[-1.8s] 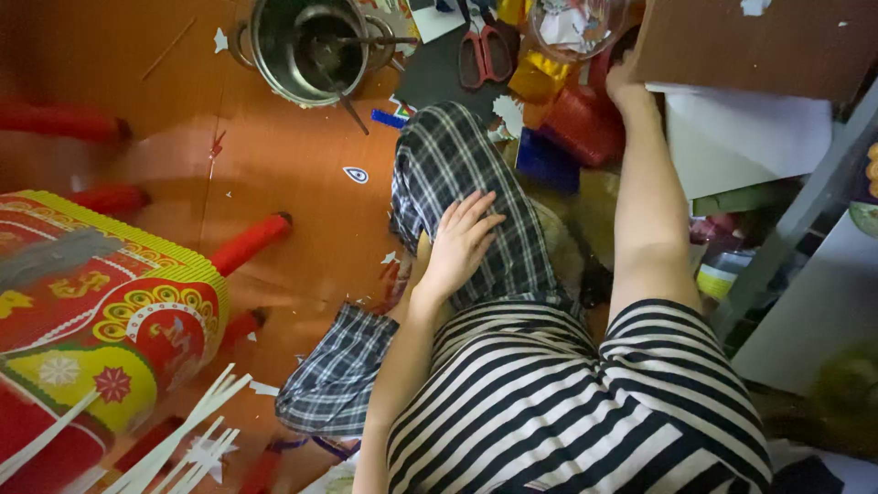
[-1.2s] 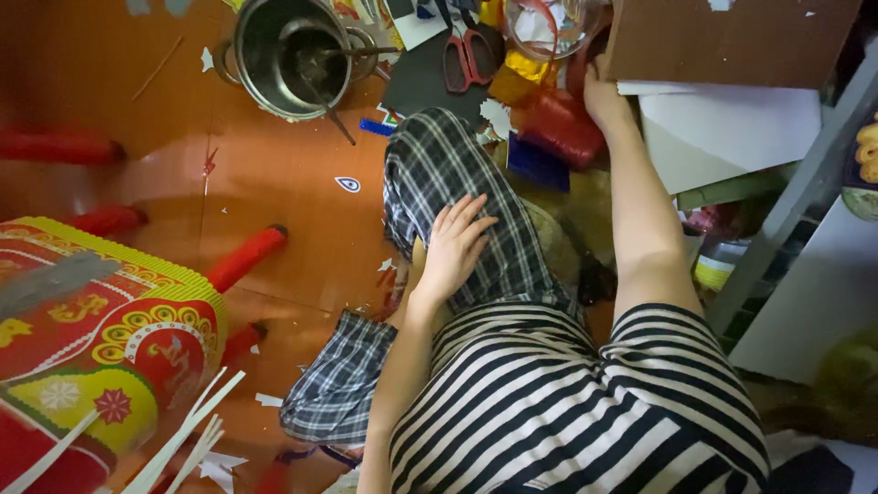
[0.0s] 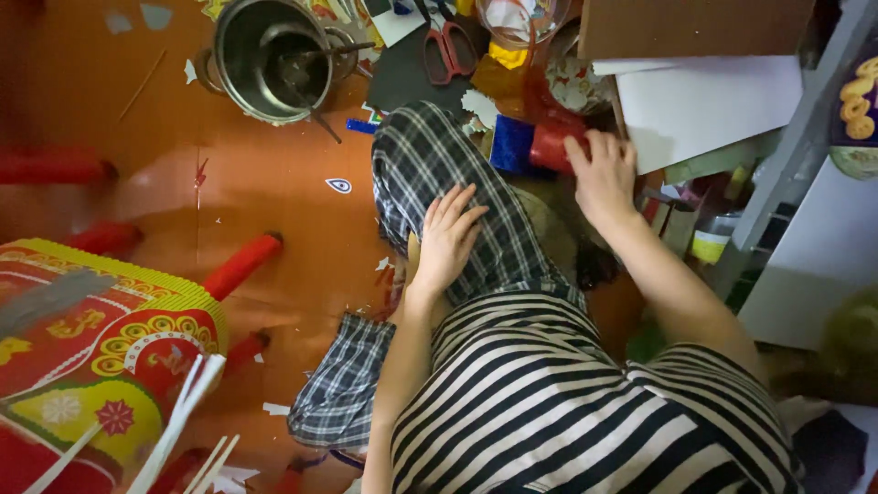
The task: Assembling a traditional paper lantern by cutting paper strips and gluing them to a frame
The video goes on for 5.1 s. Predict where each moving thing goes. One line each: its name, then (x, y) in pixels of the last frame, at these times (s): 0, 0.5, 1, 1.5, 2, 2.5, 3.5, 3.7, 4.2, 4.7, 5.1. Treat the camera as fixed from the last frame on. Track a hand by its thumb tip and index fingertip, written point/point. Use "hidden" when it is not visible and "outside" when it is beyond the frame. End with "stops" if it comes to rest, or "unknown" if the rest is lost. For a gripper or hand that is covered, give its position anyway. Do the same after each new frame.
small paper flower cutout: hidden hidden hidden (450, 200) (442, 199) (443, 202) (458, 205) (457, 206) (454, 205) (390, 210) (360, 268)
small paper flower cutout: hidden hidden hidden hidden hidden hidden hidden hidden hidden (411, 191) (361, 264)
left hand: (478, 226)/(486, 209) (478, 228)/(486, 209) (479, 224)/(486, 208) (442, 197)/(444, 190) (438, 200)/(443, 193) (438, 203)/(439, 192) (450, 208)/(455, 200) (448, 209)/(454, 201) (452, 209)/(453, 197) (391, 216)/(391, 205) (361, 270)/(363, 270)
right hand: (581, 174)/(568, 134) (556, 78)/(551, 70) (554, 83)/(556, 72) (513, 146)/(512, 147) (584, 75)/(583, 44) (572, 89)/(578, 83) (581, 112)/(582, 114) (586, 73)/(583, 61) (579, 79)/(579, 68) (417, 195)/(420, 199) (363, 269)/(362, 265)

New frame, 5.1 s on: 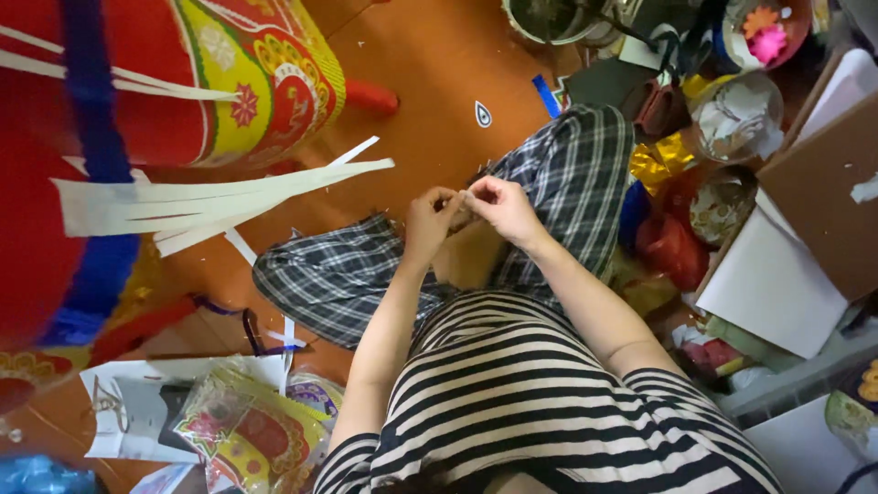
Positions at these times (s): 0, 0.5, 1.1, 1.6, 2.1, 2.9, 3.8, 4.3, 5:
small paper flower cutout: (460, 198) (442, 178) (425, 175) (413, 172) (419, 107) (389, 124) (230, 207) (82, 235) (47, 258)
small paper flower cutout: (466, 196) (459, 154) (511, 16) (506, 8) (435, 97) (412, 101) (377, 12) (300, 18) (305, 16)
left hand: (461, 200)/(459, 201) (436, 183)/(435, 180) (431, 177)/(428, 168) (412, 171)/(410, 164) (413, 109)/(413, 101) (400, 126)/(398, 112) (240, 214)/(220, 205) (109, 244)/(57, 253) (69, 262)/(14, 272)
right hand: (464, 200)/(466, 197) (459, 143)/(456, 141) (513, 5)/(511, 8) (509, 8)/outside (428, 112)/(411, 101) (400, 130)/(382, 126) (358, 63)/(335, 45) (211, 119)/(196, 142) (235, 139)/(222, 137)

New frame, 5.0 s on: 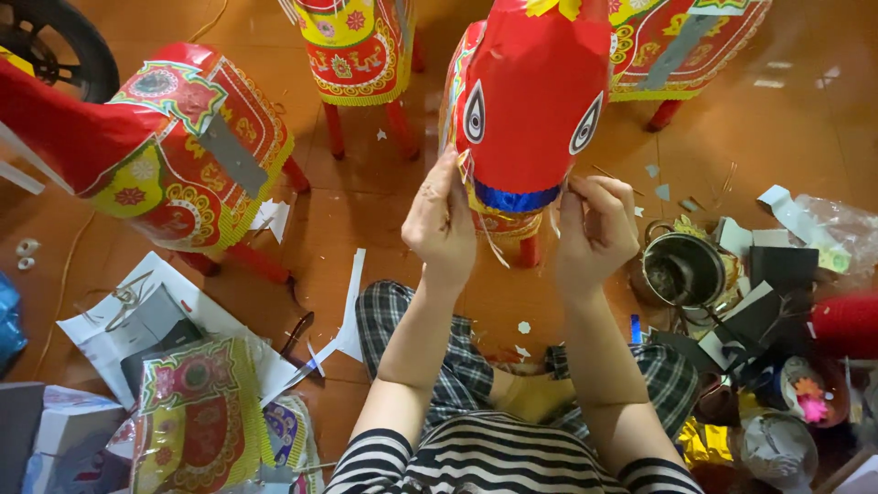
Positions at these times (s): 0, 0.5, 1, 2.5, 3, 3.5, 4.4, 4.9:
small paper flower cutout: (567, 178) (570, 173) (573, 161) hidden hidden (534, 203) (534, 203) hidden
left hand: (454, 168)/(457, 152) (472, 182)/(476, 160) (498, 210)/(479, 158) (498, 146)/(492, 84) (505, 143)/(500, 88) (478, 259)/(471, 237) (508, 360)/(508, 343) (376, 363)/(371, 365)
right hand: (567, 186)/(572, 180) (580, 178)/(583, 172) (570, 174)/(576, 163) (590, 152)/(590, 113) (584, 166)/(588, 127) (576, 302)/(575, 289) (648, 334)/(653, 333) (655, 312)/(652, 306)

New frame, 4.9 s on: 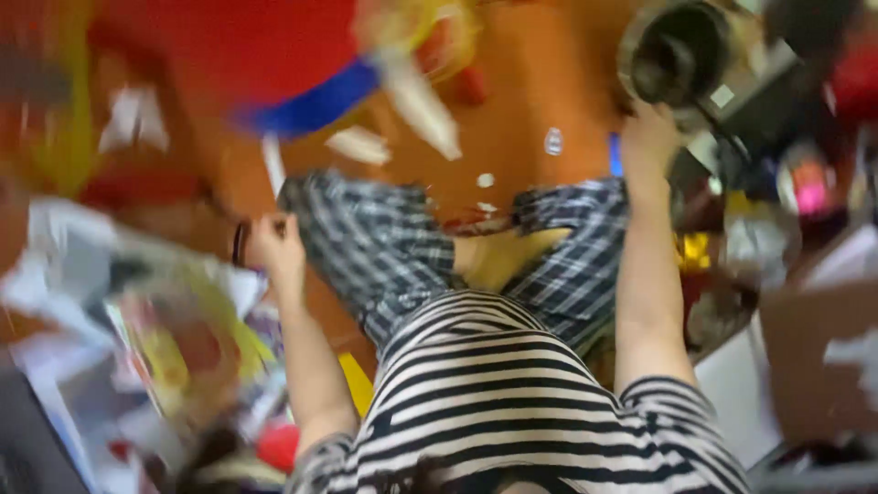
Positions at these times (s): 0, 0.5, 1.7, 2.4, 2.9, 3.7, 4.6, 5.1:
left hand: (294, 218)/(289, 220) (291, 228)/(293, 230) (317, 206)/(326, 217) (240, 292)/(226, 289) (231, 285)/(193, 290) (422, 93)/(421, 86) (622, 208)/(616, 206) (616, 199)/(607, 201)
right hand: (631, 119)/(631, 111) (570, 104)/(567, 98) (560, 109)/(560, 100) (564, 125)/(562, 123) (549, 137)/(547, 133) (541, 109)/(544, 97) (673, 180)/(666, 171) (670, 164)/(665, 159)

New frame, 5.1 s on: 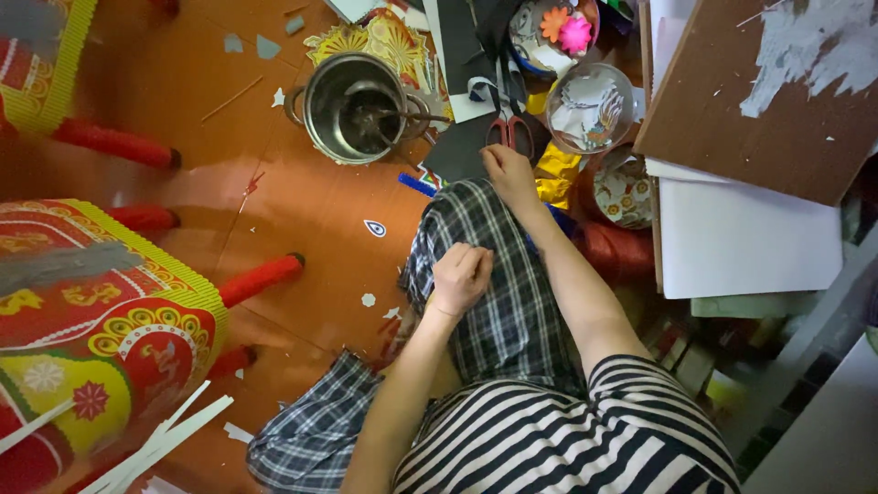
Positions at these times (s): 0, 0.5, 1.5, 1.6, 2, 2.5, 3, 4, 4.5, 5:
left hand: (487, 251)/(485, 258) (479, 249)/(480, 256) (486, 238)/(480, 246) (501, 238)/(491, 241) (511, 227)/(514, 216) (510, 227)/(514, 218) (509, 225)/(512, 217) (506, 222)/(510, 218) stops
right hand: (485, 155)/(480, 153) (472, 161)/(469, 162) (444, 164)/(446, 168) (453, 166)/(453, 172) (809, 187)/(817, 170) outside outside outside outside (835, 216)/(856, 224)

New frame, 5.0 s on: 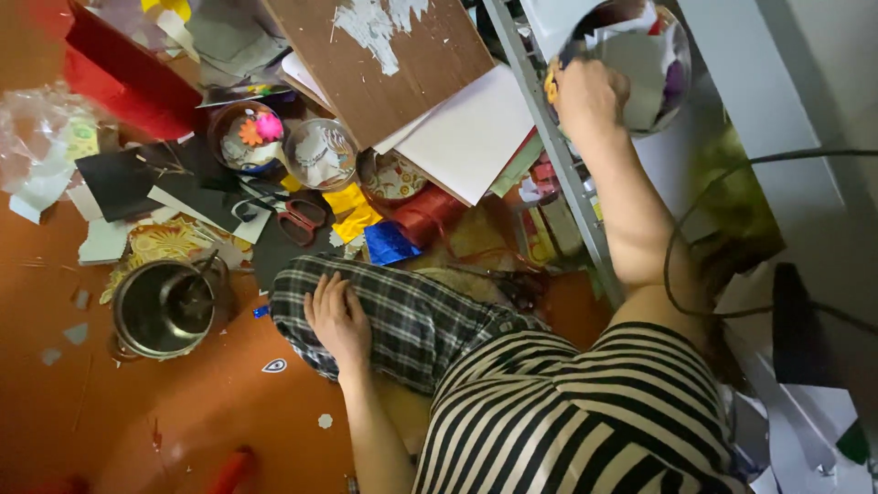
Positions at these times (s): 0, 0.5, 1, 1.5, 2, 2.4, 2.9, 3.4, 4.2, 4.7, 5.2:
round blue cookie tin with paper scraps: (620, 69) (663, 93) (690, 103) stops
white paper sheets with a serrated edge: (556, 21) (556, 21) (612, 11) (465, 30) (344, 310) (297, 374) (275, 386) (276, 408) (262, 386) (235, 389) (244, 475)
left hand: (349, 289)/(347, 284) (350, 292)/(348, 284) (359, 294)/(356, 285) (358, 292)/(357, 285) (328, 344)/(305, 331) (331, 364)/(307, 359) (326, 365)/(302, 354) (332, 376)/(317, 363) (328, 361)/(311, 354) (349, 371)/(322, 359) (281, 468)/(241, 476)
right hand: (564, 81)/(579, 75) (617, 76)/(634, 90) (596, 27)/(597, 32) (486, 75)/(493, 84) (361, 414)/(365, 403) (353, 291)/(343, 289) (347, 310)/(331, 310) (338, 328)/(327, 336) (365, 283)/(364, 273) (338, 290)/(336, 280) (336, 370)/(329, 368)

